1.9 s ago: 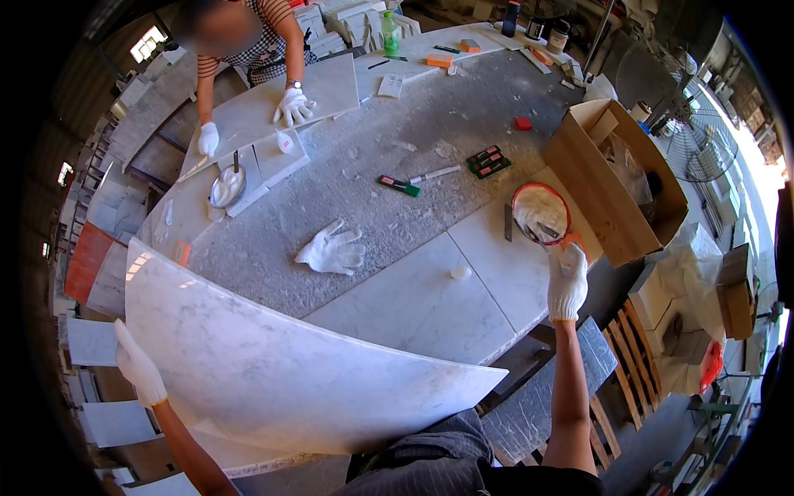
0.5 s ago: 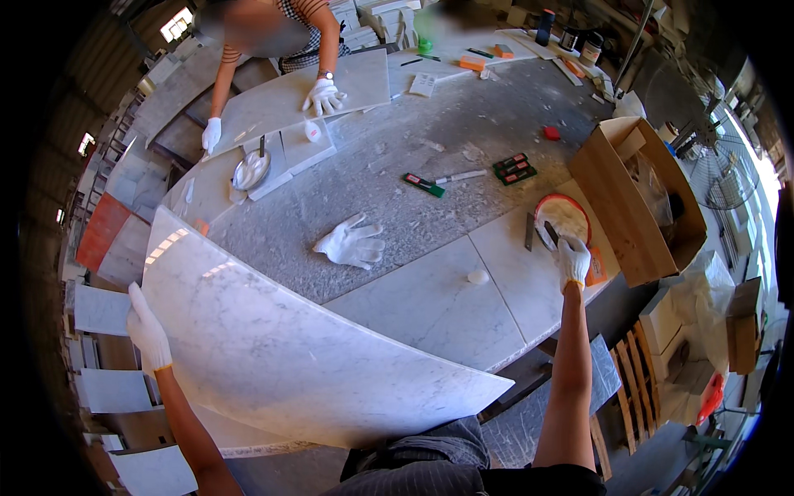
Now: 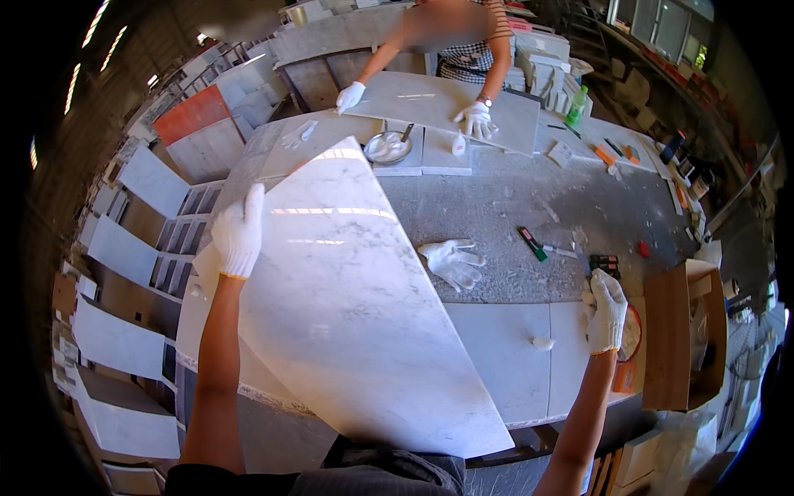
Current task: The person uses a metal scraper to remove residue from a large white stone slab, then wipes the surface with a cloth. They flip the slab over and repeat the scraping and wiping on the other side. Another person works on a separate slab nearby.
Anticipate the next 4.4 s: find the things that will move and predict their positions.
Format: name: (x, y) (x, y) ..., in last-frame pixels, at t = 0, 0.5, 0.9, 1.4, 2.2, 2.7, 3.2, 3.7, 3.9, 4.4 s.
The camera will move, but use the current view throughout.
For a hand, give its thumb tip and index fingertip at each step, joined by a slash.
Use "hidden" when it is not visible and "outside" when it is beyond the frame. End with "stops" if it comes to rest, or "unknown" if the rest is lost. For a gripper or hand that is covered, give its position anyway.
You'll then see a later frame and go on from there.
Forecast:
flat metal scraper blade: (587, 269) (425, 150) (381, 137) (369, 136) (360, 134) (351, 131) (340, 130) (347, 125) (450, 161) (627, 330)
left hand: (254, 187)/(250, 210) (272, 191)/(266, 214) (276, 191)/(268, 214) (276, 191)/(269, 215) (275, 191)/(269, 214) (275, 191)/(269, 214) (274, 191)/(269, 215) (275, 191)/(268, 214) (274, 191)/(268, 213) (258, 185)/(257, 198)
right hand: (598, 277)/(595, 274) (473, 159)/(467, 165) (433, 136)/(431, 144) (423, 132)/(426, 142) (426, 134)/(425, 140) (423, 133)/(424, 137) (424, 135)/(423, 132) (438, 137)/(437, 130) (515, 183)/(511, 176) (636, 337)/(636, 335)

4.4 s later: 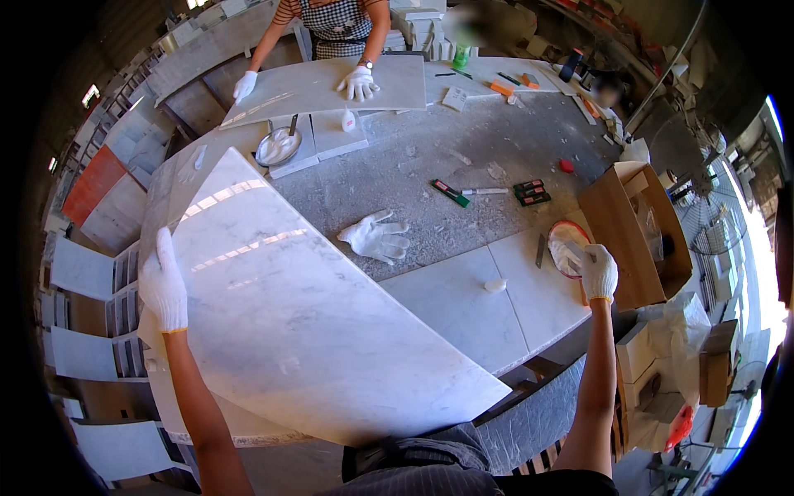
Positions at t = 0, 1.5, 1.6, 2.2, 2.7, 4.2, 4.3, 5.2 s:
large white marble slab: (298, 322) (293, 321) (291, 324) (281, 320) stops
flat metal scraper blade: (576, 249) (568, 276) stops
small white squeeze bottle: (495, 286) (422, 156) (401, 154) (277, 133) (267, 133) (253, 135) stops
left hand: (160, 233)/(166, 246) (175, 229)/(177, 253) (176, 229)/(179, 253) stops
right hand: (588, 252)/(587, 251) (446, 178)/(443, 158) (426, 160)/(421, 138) (313, 106)/(310, 110) (294, 106)/(299, 115) (278, 105)/(291, 112) (278, 105)/(292, 113) (277, 106)/(286, 110)

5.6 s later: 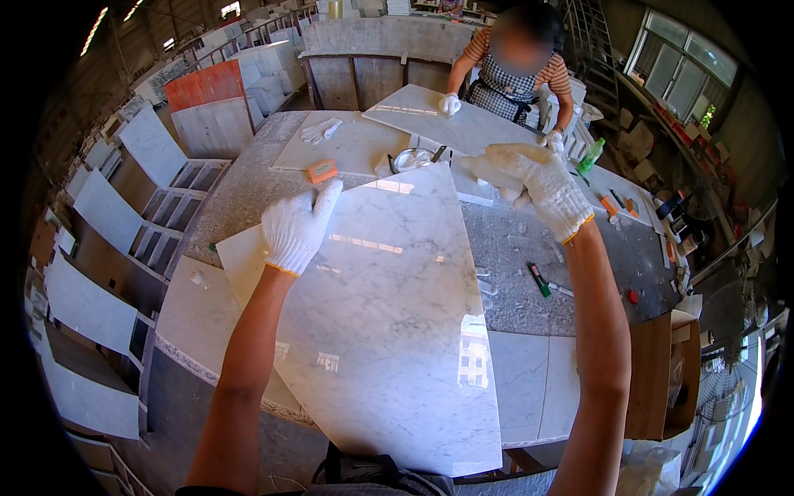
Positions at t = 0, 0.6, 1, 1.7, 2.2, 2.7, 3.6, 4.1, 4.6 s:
large white marble slab: (381, 316) (380, 316) (381, 317) (380, 316) (384, 316) (388, 321) (360, 339) (351, 341) (351, 340)
small white squeeze bottle: (490, 171) (489, 171) (490, 171) (488, 172) (515, 186) (544, 355) (525, 383) stops
left hand: (336, 187)/(315, 209) (333, 189)/(314, 209) (334, 188)/(316, 209) (334, 189)/(313, 210) (334, 188)/(315, 209) (328, 182)/(306, 203) (277, 168)/(273, 184) (263, 169)/(260, 180) (263, 169)/(261, 181)
right hand: (497, 155)/(489, 154) (493, 154)/(489, 152) (487, 157)/(486, 156) (493, 154)/(486, 153) (530, 186)/(514, 175) (532, 355)/(535, 349) (584, 398)/(600, 399) (606, 386)/(609, 384) (597, 382)/(596, 379)

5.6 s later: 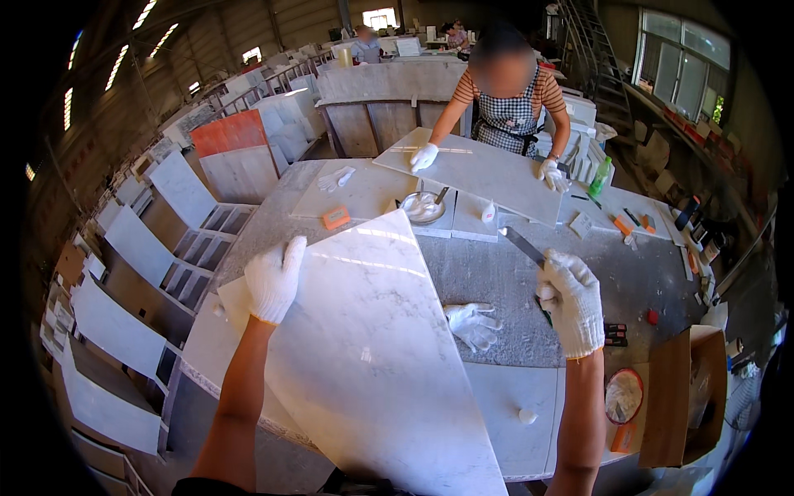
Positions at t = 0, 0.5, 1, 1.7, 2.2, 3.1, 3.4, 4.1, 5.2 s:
flat metal scraper blade: (525, 247) (443, 210) (439, 211) (437, 210) (434, 208) (434, 208) (432, 206) (474, 208) (610, 403)
left hand: (299, 241)/(290, 260) (301, 244)/(290, 265) (301, 245)/(294, 262) (303, 245)/(291, 266) (303, 245)/(292, 264) (304, 244)/(293, 264) (304, 243)/(293, 265) (303, 243)/(293, 263) (278, 222)/(277, 230)
right hand: (551, 261)/(546, 257) (476, 215)/(473, 214) (472, 215)/(469, 212) (471, 212)/(468, 210) (467, 212)/(465, 208) (467, 212)/(466, 206) (467, 212)/(466, 206) (507, 224)/(506, 213) (612, 414)/(613, 413)

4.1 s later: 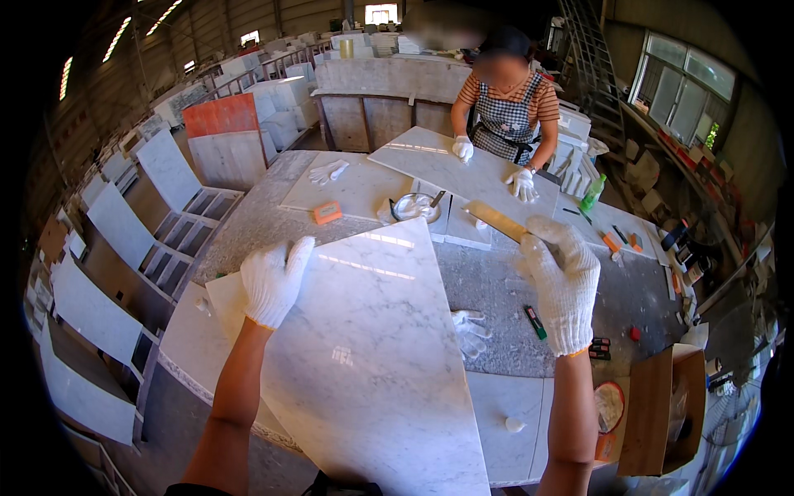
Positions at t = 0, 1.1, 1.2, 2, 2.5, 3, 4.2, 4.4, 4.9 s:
large white marble slab: (368, 360) (354, 376) (353, 376) (356, 365) (357, 357) (361, 350) (365, 353) (364, 352) (355, 365)
flat metal scraper blade: (498, 222) (593, 414) (591, 413) (594, 382) (515, 250) (464, 222) (481, 222) (548, 269) (610, 418)
left hand: (306, 242)/(292, 261) (278, 216)/(274, 223) (277, 216)/(274, 224) (289, 229)/(274, 241) (293, 246)/(283, 267) (298, 250)/(288, 262) (298, 248)/(287, 264) (292, 246)/(283, 264) (275, 222)/(273, 231)
right hand: (529, 241)/(527, 230) (596, 424)/(596, 423) (594, 424)/(596, 422) (600, 398)/(599, 394) (548, 264)/(538, 258) (503, 229)/(497, 222) (521, 233)/(519, 221) (574, 285)/(571, 275) (618, 424)/(619, 421)

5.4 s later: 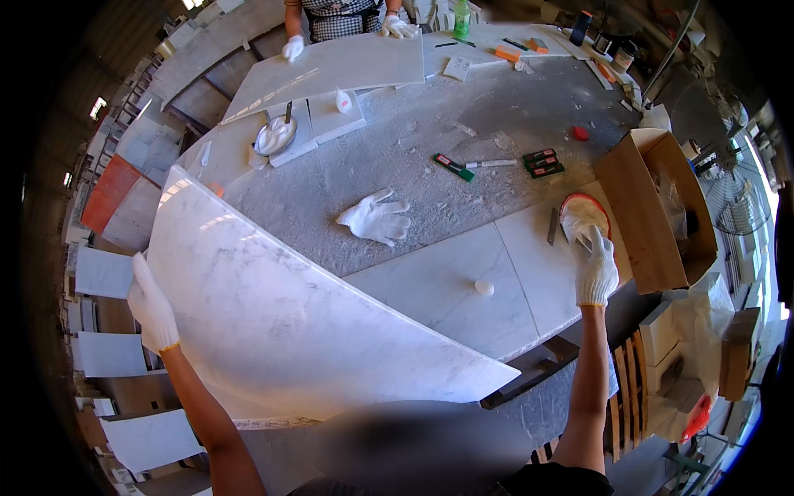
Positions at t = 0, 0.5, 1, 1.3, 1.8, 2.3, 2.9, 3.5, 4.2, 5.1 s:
large white marble slab: (285, 320) (276, 307) (271, 317) (273, 313) (267, 317) (269, 315) (269, 314) (270, 313) (271, 312) hidden
small white squeeze bottle: (484, 288) (496, 282) (342, 138) (253, 134) (235, 126) (235, 124) (230, 127) (234, 124) (228, 125) (226, 126)
left hand: (135, 256)/(150, 256) (150, 247)/(156, 255) (161, 244)/(171, 266) (166, 241)/(174, 263) stops
right hand: (576, 247)/(588, 231) (493, 285)/(500, 272) (366, 140)/(363, 101) (257, 116)/(266, 99) (220, 107)/(248, 102) (220, 100)/(244, 100) (218, 105)/(241, 103) (216, 106)/(245, 94) (207, 109)/(239, 96) (209, 110)/(234, 101)

